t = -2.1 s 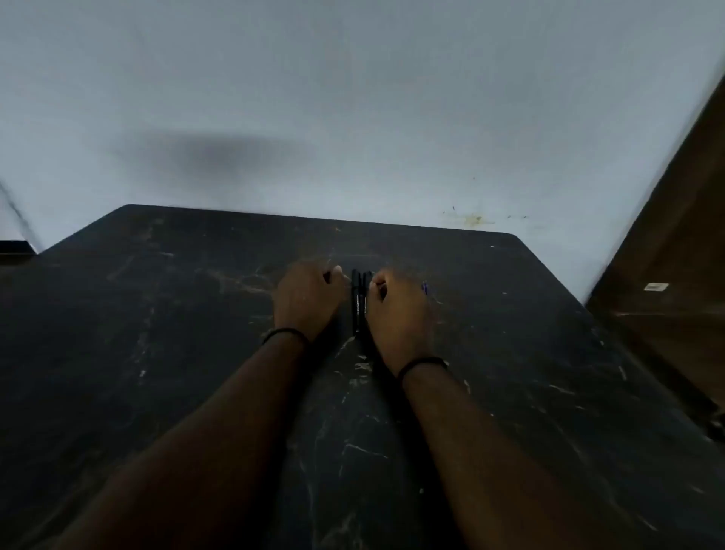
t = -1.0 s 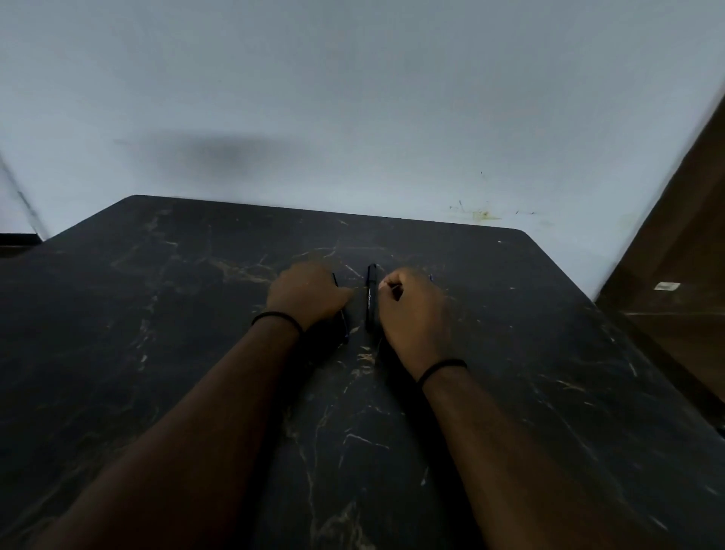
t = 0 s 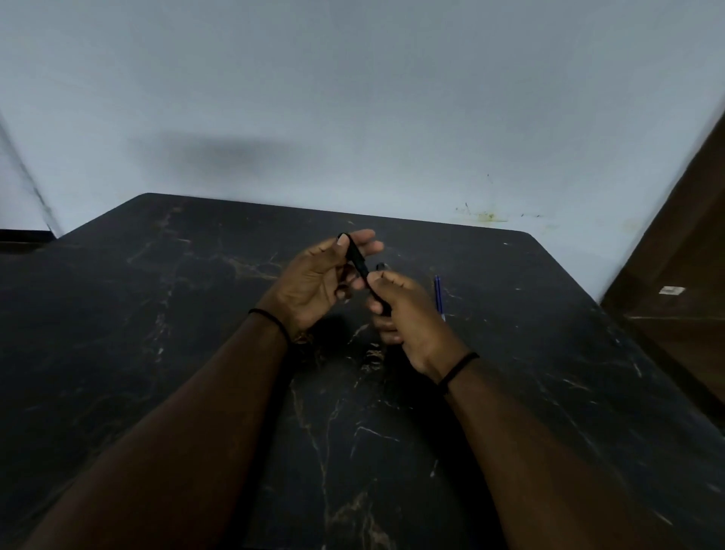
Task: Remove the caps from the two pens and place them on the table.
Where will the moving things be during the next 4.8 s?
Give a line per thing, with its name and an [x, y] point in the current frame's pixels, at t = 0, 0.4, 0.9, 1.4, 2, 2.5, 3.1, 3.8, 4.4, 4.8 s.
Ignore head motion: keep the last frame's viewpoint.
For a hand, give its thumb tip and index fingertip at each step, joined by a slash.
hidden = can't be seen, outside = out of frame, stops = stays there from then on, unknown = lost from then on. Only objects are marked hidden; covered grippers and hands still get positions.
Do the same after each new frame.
black pen barrel: [373, 285] [376, 279] [389, 281] [387, 294] [390, 292] [387, 281] [377, 289] [377, 281] [373, 287] [374, 288]
black pen cap: [352, 249] [352, 249] [364, 252] [335, 242] hidden hidden hidden hidden hidden hidden
blue-tipped pen grip section: hidden hidden hidden [365, 274] [370, 271] [381, 243] [364, 244] [364, 240] [360, 246] [361, 248]
left hand: [349, 240]/[371, 239] [355, 247]/[363, 254] [372, 249]/[366, 262] [335, 226]/[340, 247] [330, 274]/[300, 275] [370, 246]/[385, 249] [364, 248]/[379, 254] [369, 242]/[379, 249] [368, 247]/[364, 257] [372, 250]/[367, 260]
right hand: [370, 273]/[355, 289] [369, 272]/[368, 298] [378, 269]/[376, 290] [368, 273]/[387, 308] [375, 276]/[384, 303] [389, 266]/[368, 284] [372, 267]/[366, 292] [380, 268]/[355, 280] [362, 282]/[368, 278] [366, 277]/[363, 282]

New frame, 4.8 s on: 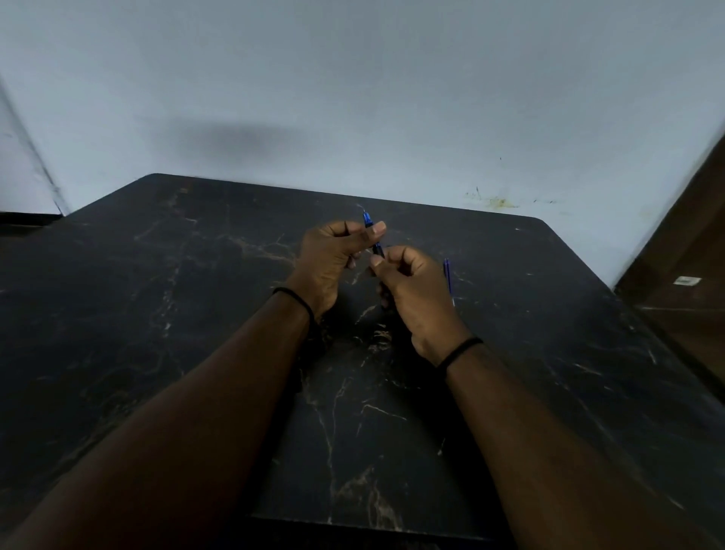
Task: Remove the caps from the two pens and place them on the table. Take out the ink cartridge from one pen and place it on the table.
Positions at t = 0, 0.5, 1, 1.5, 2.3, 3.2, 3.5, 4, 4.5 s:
black pen barrel: [383, 268] [384, 269] [387, 272] [387, 274] [399, 274] [420, 256] [406, 261] [383, 246] [382, 247]
blue ink cartridge: hidden hidden hidden hidden [375, 248] [456, 223] [431, 230] [457, 242] [429, 264]
left hand: [381, 229]/[376, 239] [380, 228]/[377, 241] [371, 226]/[377, 234] [364, 224]/[371, 231] [336, 240]/[313, 259] [403, 261]/[409, 252] [411, 270]/[414, 263] [383, 257]/[375, 261] [381, 257]/[373, 260]
right hand: [375, 257]/[371, 261] [386, 252]/[367, 262] [385, 255]/[367, 265] [383, 250]/[377, 251] [385, 261]/[384, 269] [446, 231]/[449, 232] [430, 227]/[434, 233] [450, 235]/[456, 229] [443, 271]/[427, 271]

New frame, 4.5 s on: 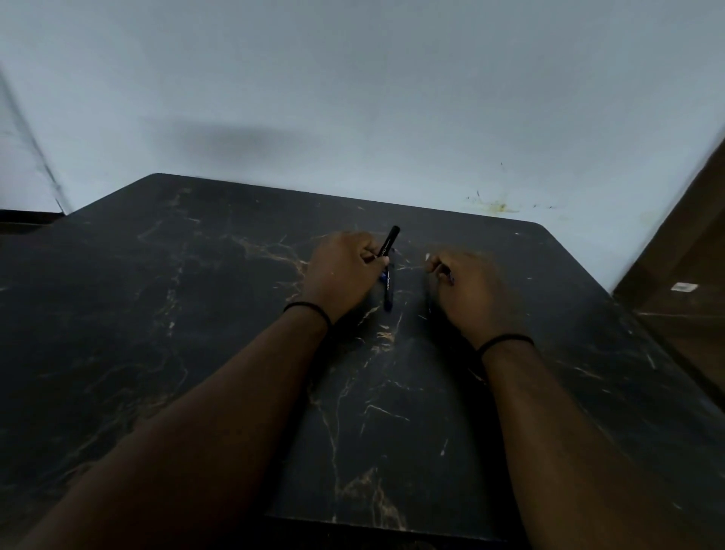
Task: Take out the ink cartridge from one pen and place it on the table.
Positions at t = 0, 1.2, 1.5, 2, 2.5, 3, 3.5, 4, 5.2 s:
blue ink cartridge: [432, 266] [440, 288] stops
blue ink cartridge: hidden [464, 277] [461, 278] [450, 283] [464, 264] [456, 249] [467, 247] [486, 251] [474, 251]
blue ink cartridge: [454, 286] [454, 286] [454, 286] [449, 292] [448, 291] [447, 291] [447, 291] [473, 280] [454, 294]
right hand: [445, 274]/[429, 274] [470, 283]/[470, 303] [468, 286]/[476, 300] [459, 283]/[464, 298] [473, 273]/[479, 284] [463, 258]/[455, 277] [471, 254]/[463, 269] [493, 262]/[497, 270] [480, 260]/[475, 273]

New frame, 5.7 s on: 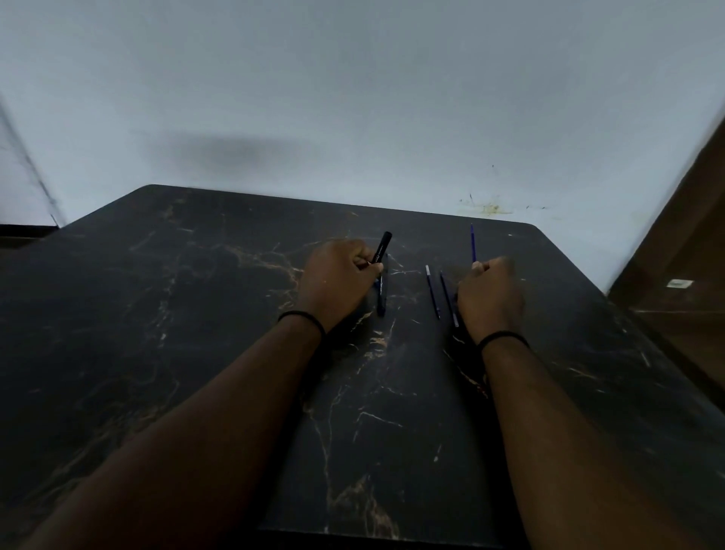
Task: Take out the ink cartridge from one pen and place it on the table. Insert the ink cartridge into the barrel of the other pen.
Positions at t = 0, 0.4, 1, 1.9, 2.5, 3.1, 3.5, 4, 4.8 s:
black pen barrel: [379, 253] [380, 253] [385, 260] [418, 259] [407, 274] [408, 277] [404, 278] [398, 276] [405, 273]
blue-tipped pen grip section: hidden hidden hidden [371, 275] [376, 280] [360, 253] [348, 234] [330, 231] [366, 241]
blue ink cartridge: [473, 252] [464, 221] [457, 216] [438, 214] [412, 224] [410, 226] [400, 230] [365, 255] [383, 256]
left hand: [379, 267]/[375, 268] [380, 265]/[378, 263] [382, 270]/[382, 263] [342, 228]/[334, 253] [379, 255]/[341, 254] [362, 260]/[334, 267] [348, 232]/[345, 250] [322, 223]/[332, 228] [359, 230]/[363, 239]
right hand: [482, 262]/[483, 272] [458, 244]/[450, 242] [444, 224]/[458, 221] [420, 235]/[419, 230] [401, 246]/[401, 247] [402, 249]/[400, 251] [396, 251]/[393, 254] [373, 268]/[375, 264] [384, 265]/[389, 270]

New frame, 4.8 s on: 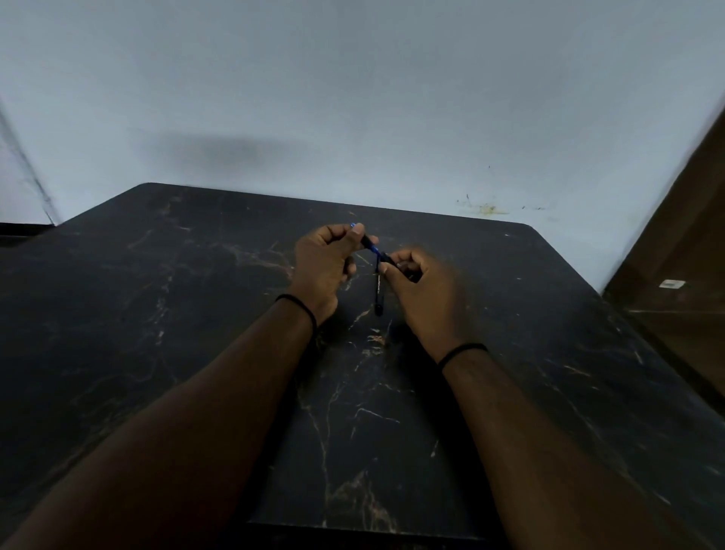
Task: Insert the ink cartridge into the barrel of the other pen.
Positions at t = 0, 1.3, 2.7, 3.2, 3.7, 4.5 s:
black pen barrel: [402, 271] [396, 264] [393, 265] [395, 265] [393, 268] [382, 271]
left hand: [357, 229]/[361, 237] [365, 239]/[364, 242] [361, 240]/[362, 242] [363, 242]/[363, 245] [366, 240]/[364, 244] [345, 215]/[351, 237]

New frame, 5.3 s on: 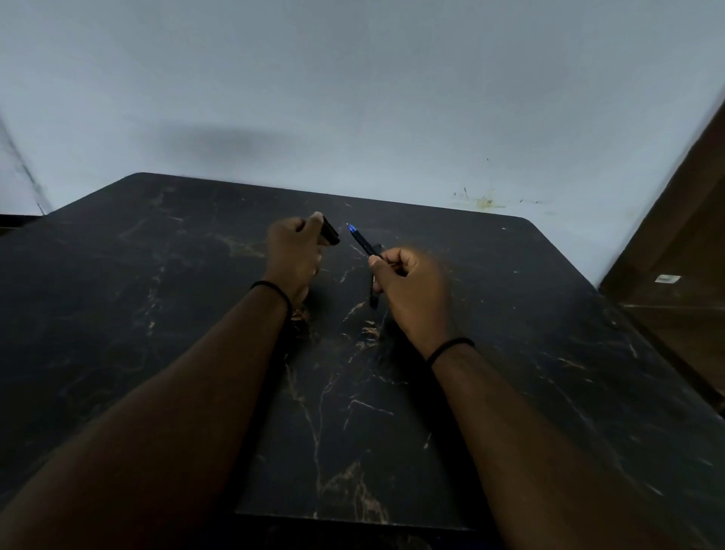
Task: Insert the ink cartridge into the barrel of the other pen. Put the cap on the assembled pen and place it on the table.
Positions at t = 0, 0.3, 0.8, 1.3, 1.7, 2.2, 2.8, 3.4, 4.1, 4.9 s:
black pen barrel: [383, 262] [379, 266] [380, 263] [381, 259] [379, 260] [378, 262] [374, 262] [387, 263] [358, 273] [359, 280]
black pen cap: [326, 229] [321, 224] [339, 227] [334, 233] [335, 234] [343, 238] [352, 221] [383, 231] [359, 250] [364, 253]
black capped pen: [374, 277] [374, 277] [374, 277] [374, 277] [374, 277] [374, 277] [374, 277] [349, 264] [321, 249] [331, 244]
left hand: [315, 216]/[326, 236] [308, 215]/[321, 225] [330, 217]/[343, 229] [328, 224]/[343, 230] [328, 227]/[341, 228] [335, 229]/[348, 230] [340, 213]/[353, 228] [347, 254]/[333, 266] [325, 249]/[314, 267] [335, 241]/[320, 261]
right hand: [375, 256]/[374, 269] [369, 260]/[373, 275] [367, 259]/[370, 269] [372, 260]/[377, 259] [381, 251]/[376, 278] [376, 251]/[379, 273] [370, 251]/[372, 272] [383, 255]/[389, 281] [355, 258]/[372, 267] [385, 249]/[379, 269]

